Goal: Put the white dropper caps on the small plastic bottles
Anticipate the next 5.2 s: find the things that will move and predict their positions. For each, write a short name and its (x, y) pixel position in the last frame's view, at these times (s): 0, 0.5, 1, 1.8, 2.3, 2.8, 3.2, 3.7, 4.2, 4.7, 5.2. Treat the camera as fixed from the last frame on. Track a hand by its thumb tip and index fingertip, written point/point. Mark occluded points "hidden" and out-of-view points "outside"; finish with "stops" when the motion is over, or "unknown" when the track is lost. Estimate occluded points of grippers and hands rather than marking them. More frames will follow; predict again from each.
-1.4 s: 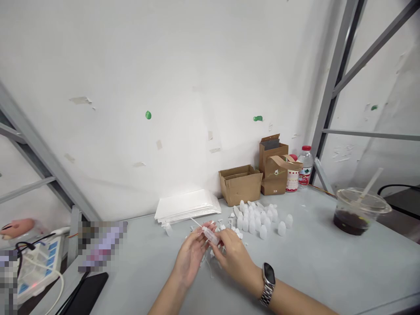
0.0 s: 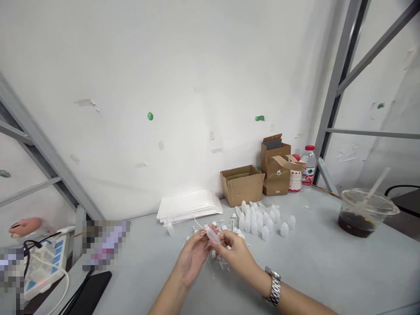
right hand: (211, 242)/(217, 247) (210, 242)/(214, 250) (214, 246)/(214, 250) (211, 240)/(208, 250) (210, 245)/(212, 249) (211, 241)/(209, 246) (214, 236)/(210, 244) (210, 240)/(212, 247) (210, 242)/(208, 248) (210, 240)/(213, 254) (215, 237)/(210, 251)

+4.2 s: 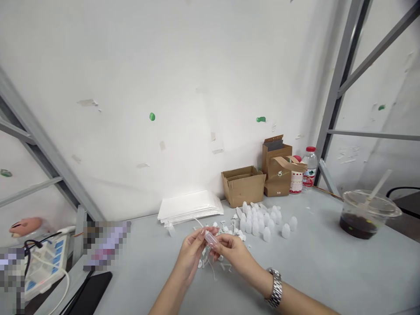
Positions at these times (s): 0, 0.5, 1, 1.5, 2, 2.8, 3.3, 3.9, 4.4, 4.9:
small translucent plastic bottle: (211, 239) (211, 240) (211, 239) (212, 239) (213, 240) (212, 238) (213, 239) (215, 230) (217, 228) (218, 228)
white dropper cap with tether: (207, 233) (206, 233) (207, 230) (206, 231) (206, 233) (208, 231) (208, 232) (211, 223) stops
left hand: (206, 229)/(212, 229) (209, 232)/(215, 231) (206, 228)/(213, 225) (208, 232)/(213, 227) (208, 233)/(213, 225) (207, 229)/(215, 225) (210, 233)/(216, 227) (207, 230)/(212, 223) (204, 246)/(199, 250) (204, 232)/(200, 231)
right hand: (212, 243)/(210, 249) (212, 241)/(215, 255) (217, 238)/(212, 252) (211, 243)/(211, 247) (213, 246)/(212, 242) (212, 242)/(211, 249) (211, 241)/(213, 251) (217, 233)/(214, 245) (217, 231)/(215, 236) (217, 232)/(218, 231)

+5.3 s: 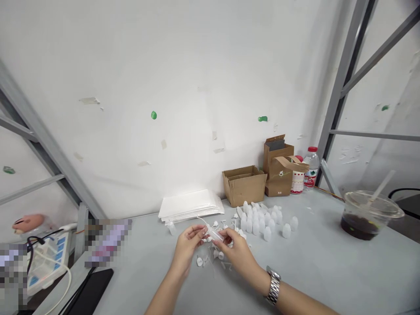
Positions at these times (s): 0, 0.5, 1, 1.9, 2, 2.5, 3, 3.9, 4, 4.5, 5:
white dropper cap with tether: (209, 229) (207, 234) (208, 235) (209, 232) (209, 232) (210, 233) (212, 234) (210, 235) (205, 239) (207, 227) (208, 234)
right hand: (215, 240)/(217, 239) (217, 243)/(214, 242) (219, 243)/(215, 242) (219, 242)/(217, 242) (221, 241)/(215, 238) (216, 232)/(218, 246) (217, 231)/(220, 244) (214, 240)/(213, 238) (215, 244)/(211, 240) (221, 237)/(216, 228) (212, 241)/(216, 253)

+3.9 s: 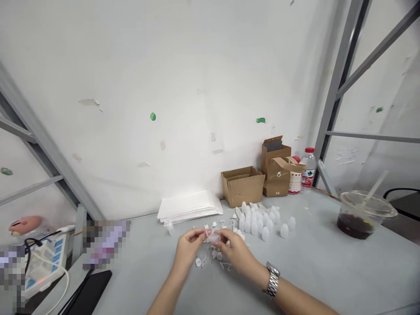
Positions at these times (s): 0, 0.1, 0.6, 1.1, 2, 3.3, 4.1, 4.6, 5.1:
white dropper cap with tether: (209, 235) (204, 240) (206, 227) (207, 234) (204, 234) (205, 232) stops
left hand: (209, 232)/(208, 230) (206, 230)/(206, 233) (200, 225)/(205, 226) (205, 229)/(208, 226) (199, 226)/(199, 218) (196, 227)/(200, 224) (196, 227)/(199, 225) (200, 228)/(202, 227) (203, 228)/(206, 226)
right hand: (213, 240)/(212, 239) (214, 244)/(210, 240) (220, 237)/(215, 228) (211, 241)/(215, 253) (209, 240)/(212, 246) (213, 237)/(213, 247) (213, 237)/(212, 247) (212, 239)/(218, 254) (212, 237)/(218, 252)

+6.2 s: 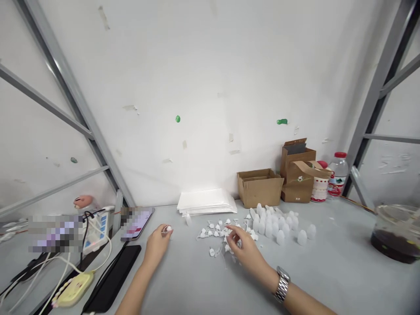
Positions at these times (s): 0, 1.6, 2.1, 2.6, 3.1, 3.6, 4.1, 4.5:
small translucent plastic bottle: (166, 232) (179, 226) stops
white dropper cap with tether: (169, 228) (177, 221) stops
small translucent plastic bottle: hidden hidden hidden (295, 236) (282, 240) (268, 260) (272, 264) (257, 258)
left hand: (170, 229)/(170, 230) (201, 238)/(204, 230) (207, 247)/(210, 247) (210, 244)/(211, 237) (217, 251)/(218, 246) (233, 261)/(238, 259) (224, 236)/(221, 238) (223, 230)/(223, 227)
right hand: (230, 238)/(225, 228) outside (274, 225)/(272, 223) (285, 227)/(288, 227) (276, 235)/(275, 237) (266, 260)/(263, 254) (270, 268)/(267, 255) (254, 261)/(255, 257)

